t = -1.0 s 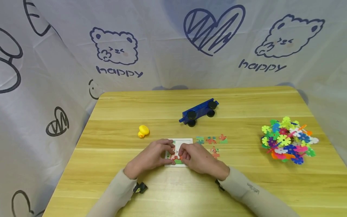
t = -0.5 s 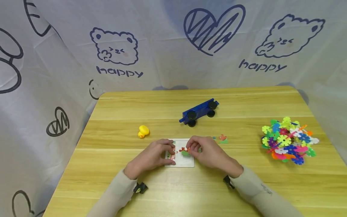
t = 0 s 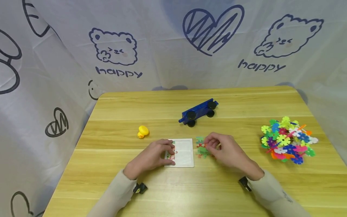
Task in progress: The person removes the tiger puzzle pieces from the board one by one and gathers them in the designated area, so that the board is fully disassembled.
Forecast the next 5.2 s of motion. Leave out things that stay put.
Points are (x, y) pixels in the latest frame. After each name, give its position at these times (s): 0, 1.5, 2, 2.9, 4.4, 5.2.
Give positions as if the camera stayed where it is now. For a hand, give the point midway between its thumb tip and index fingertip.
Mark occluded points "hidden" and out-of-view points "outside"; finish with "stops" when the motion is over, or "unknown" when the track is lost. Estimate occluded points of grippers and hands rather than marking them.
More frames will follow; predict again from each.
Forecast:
orange and green puzzle piece: (202, 148) (225, 153) (226, 152) stops
right hand: (203, 144) (223, 148) (216, 146) (176, 141) (172, 142) (171, 138)

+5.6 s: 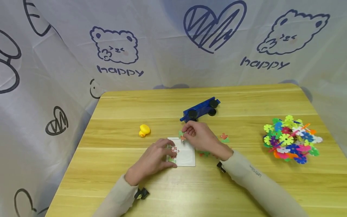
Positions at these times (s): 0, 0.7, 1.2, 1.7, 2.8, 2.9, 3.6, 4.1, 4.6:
green corner puzzle piece: (182, 136) (201, 144) (205, 164) (205, 166) stops
right hand: (181, 133) (200, 142) (203, 158) (203, 160) (196, 155) (194, 154) (179, 151) (174, 150) (174, 150)

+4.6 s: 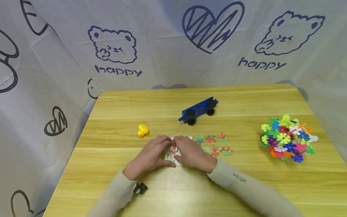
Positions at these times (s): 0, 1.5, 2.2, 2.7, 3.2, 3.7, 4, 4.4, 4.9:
orange and white puzzle piece: (172, 149) (209, 151) (217, 156) (218, 162) (217, 164) stops
left hand: (174, 152) (174, 155) (175, 156) (175, 156) (175, 156) (175, 156) (175, 156) (175, 153) (175, 146)
right hand: (173, 150) (209, 148) (216, 154) (217, 157) (216, 158) (215, 164) (215, 164) (212, 159) (206, 157)

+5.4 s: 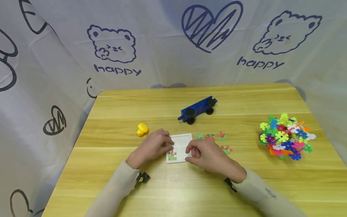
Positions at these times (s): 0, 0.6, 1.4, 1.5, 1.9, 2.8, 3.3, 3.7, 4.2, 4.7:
green puzzle piece with tiger tail: (172, 156) (172, 156) (172, 155) (172, 155) (182, 145) (221, 155) (231, 161) (233, 163) (229, 162) (230, 162)
left hand: (172, 145) (172, 144) (171, 144) (171, 144) (172, 147) (173, 152) stops
right hand: (186, 154) (171, 153) (170, 152) (170, 151) (181, 143) (219, 152) (228, 156) (227, 159) (224, 156) (225, 159)

